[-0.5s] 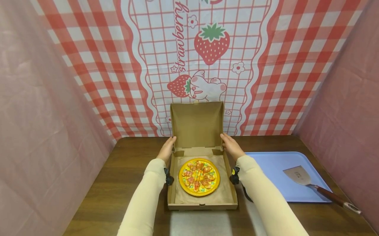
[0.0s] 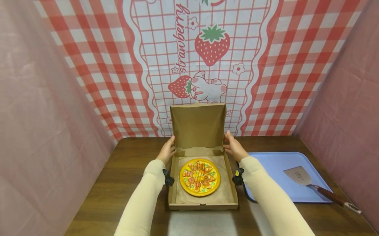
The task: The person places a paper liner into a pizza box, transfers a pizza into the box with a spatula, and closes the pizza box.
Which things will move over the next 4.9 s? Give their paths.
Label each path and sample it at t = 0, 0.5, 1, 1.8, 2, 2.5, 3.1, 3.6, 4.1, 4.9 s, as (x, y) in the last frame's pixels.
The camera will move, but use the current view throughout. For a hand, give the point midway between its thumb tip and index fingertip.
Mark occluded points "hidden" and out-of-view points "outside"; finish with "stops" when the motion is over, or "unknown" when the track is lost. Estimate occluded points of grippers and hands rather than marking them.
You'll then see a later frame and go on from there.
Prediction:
cardboard pizza box: (200, 151) (200, 152) (200, 153) (201, 157) (202, 158) (202, 160) (203, 164) (204, 169) (204, 174) (205, 178)
left hand: (177, 138) (175, 137) (175, 140) (172, 147) (172, 149) (173, 154) (171, 157) (175, 159) (177, 168) (181, 181)
right hand: (229, 132) (231, 132) (233, 134) (235, 142) (235, 144) (236, 148) (238, 150) (239, 158) (236, 167) (235, 182)

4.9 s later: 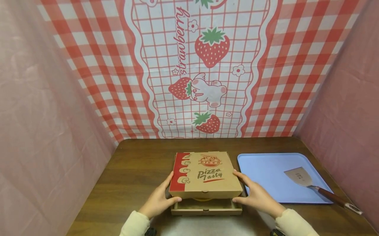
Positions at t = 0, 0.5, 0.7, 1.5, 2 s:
right hand: (235, 183) (234, 190) (233, 191) (233, 191) (234, 188)

